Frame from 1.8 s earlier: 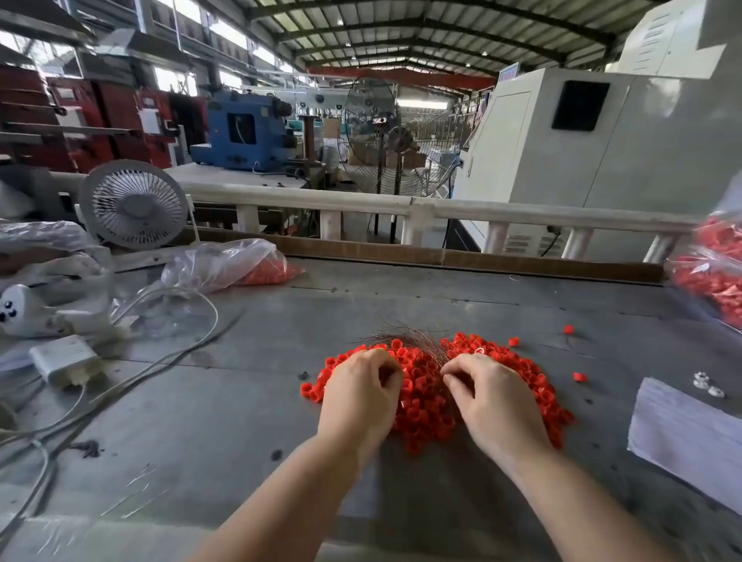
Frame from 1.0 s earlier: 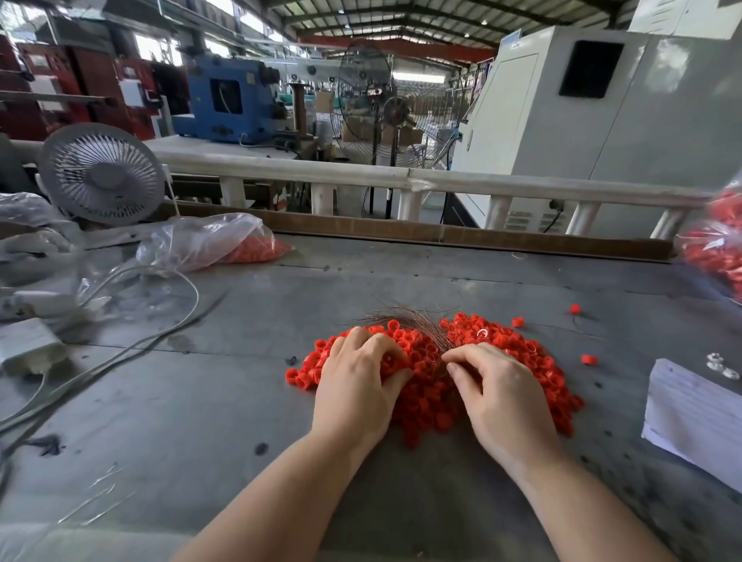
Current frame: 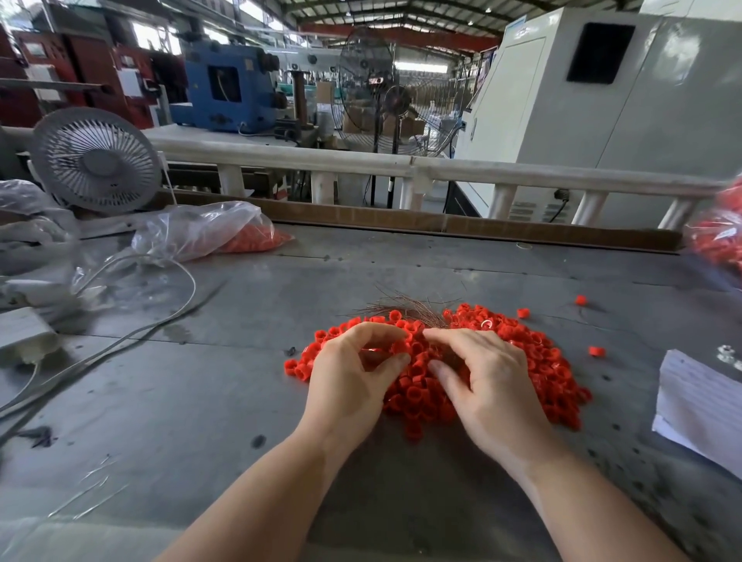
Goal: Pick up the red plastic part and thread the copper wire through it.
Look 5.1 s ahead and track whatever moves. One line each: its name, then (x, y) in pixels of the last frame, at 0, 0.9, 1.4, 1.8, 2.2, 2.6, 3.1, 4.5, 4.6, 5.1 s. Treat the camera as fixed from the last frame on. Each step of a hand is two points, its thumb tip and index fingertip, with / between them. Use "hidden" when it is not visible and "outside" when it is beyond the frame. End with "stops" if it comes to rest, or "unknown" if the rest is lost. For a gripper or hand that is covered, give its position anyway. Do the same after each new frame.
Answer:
red plastic cap: (400, 349) (412, 351) (413, 353) (416, 353) (412, 342) (385, 324) (386, 320) (385, 333) stops
left hand: (408, 353)/(410, 333) (421, 361)/(420, 342) (422, 364)/(422, 345) (425, 365)/(423, 345) (426, 355)/(420, 335) (393, 334)/(389, 318) (394, 331)/(390, 312) (393, 338)/(387, 321) stops
right hand: (427, 365)/(418, 338) (436, 360)/(418, 350) (445, 352)/(431, 341) (434, 354)/(418, 340) (418, 370)/(416, 365) (457, 357)/(456, 353) (440, 363)/(441, 359) (463, 345)/(459, 348) (464, 342)/(460, 347) (476, 333)/(471, 338)

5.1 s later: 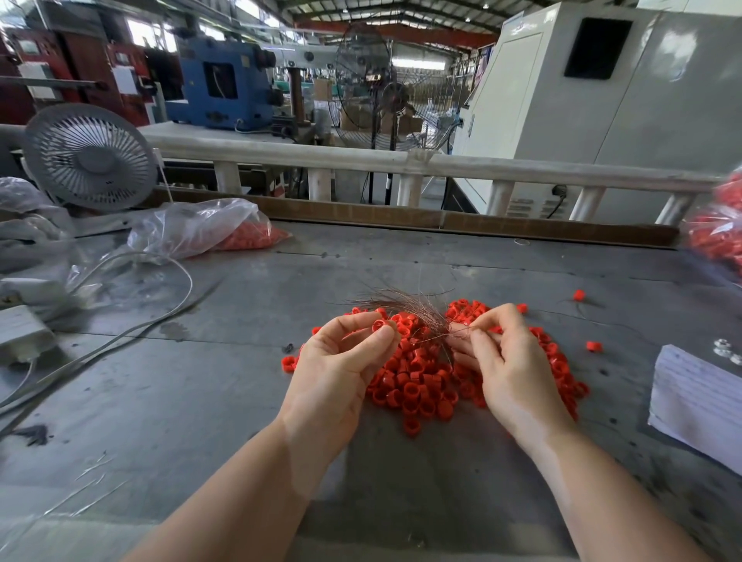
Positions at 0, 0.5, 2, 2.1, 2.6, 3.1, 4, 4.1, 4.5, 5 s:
red plastic cap: (381, 327) (380, 326) (408, 337) (408, 338) (413, 339) (417, 339) stops
thin copper wire strand: (452, 333) (450, 331) (423, 342) (424, 342) (429, 343) (432, 344) (433, 344) (433, 345) (433, 347) (436, 350)
left hand: (390, 333)/(382, 319) (390, 331)/(384, 318) (416, 347)/(414, 329) (415, 346)/(413, 328) (411, 351)/(424, 323) (410, 349)/(423, 323) (416, 351)/(422, 329) (418, 352)/(424, 325) (416, 351)/(423, 325) (419, 357)/(433, 330)
right hand: (474, 328)/(469, 334) (470, 330)/(465, 335) (414, 365)/(401, 318) (421, 360)/(407, 318) (433, 348)/(418, 342) (437, 341)/(421, 337) (437, 341)/(419, 334) (440, 343)/(418, 334) (440, 345)/(425, 344) (442, 343)/(430, 350)

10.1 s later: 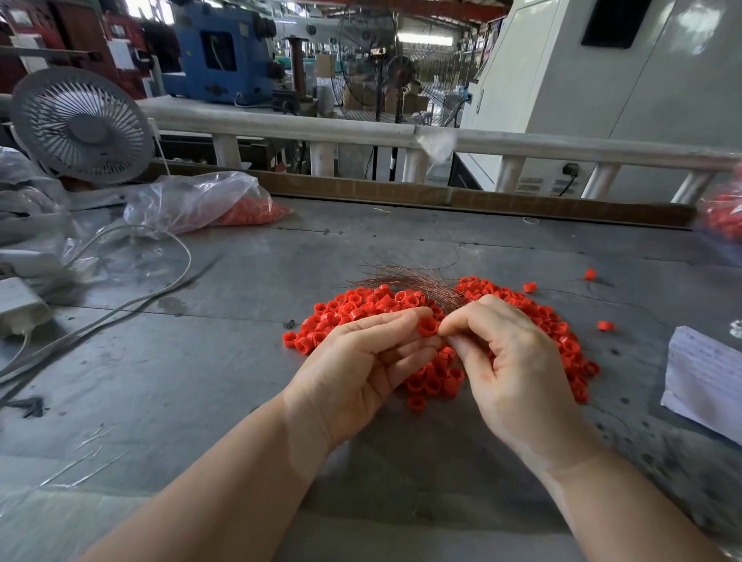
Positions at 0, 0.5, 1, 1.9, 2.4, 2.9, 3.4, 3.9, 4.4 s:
left hand: (419, 322)/(440, 315) (423, 332)/(443, 310) (423, 332)/(441, 308) (428, 329)/(444, 303) (433, 328)/(450, 298) (420, 328)/(443, 305) stops

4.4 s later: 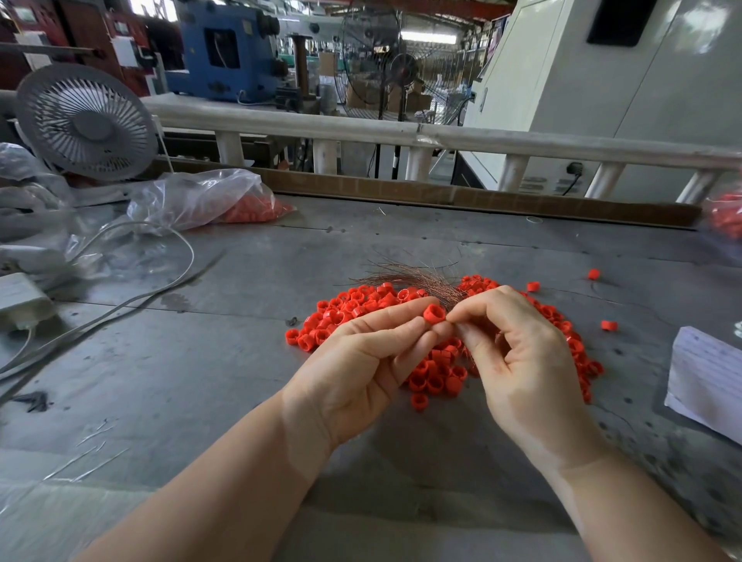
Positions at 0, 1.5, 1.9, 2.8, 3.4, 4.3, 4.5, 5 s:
right hand: (457, 319)/(445, 324) (454, 321)/(446, 327) (456, 322)/(448, 323) (445, 328)/(439, 327) (441, 324)/(442, 321) (449, 324)/(435, 313) (451, 327)/(447, 323) (442, 327)/(440, 328)

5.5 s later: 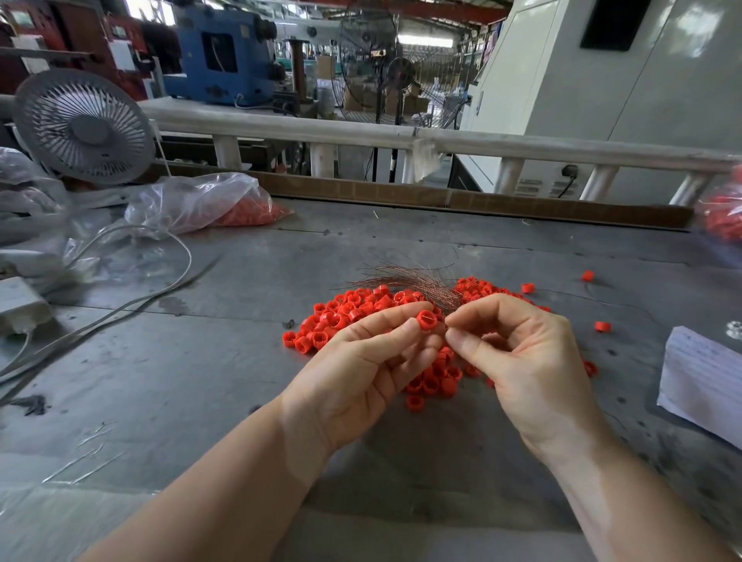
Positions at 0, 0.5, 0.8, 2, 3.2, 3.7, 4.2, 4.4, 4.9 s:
right hand: (439, 329)/(440, 317) (435, 333)/(433, 320) (435, 333)/(435, 335) (445, 328)/(434, 328) stops

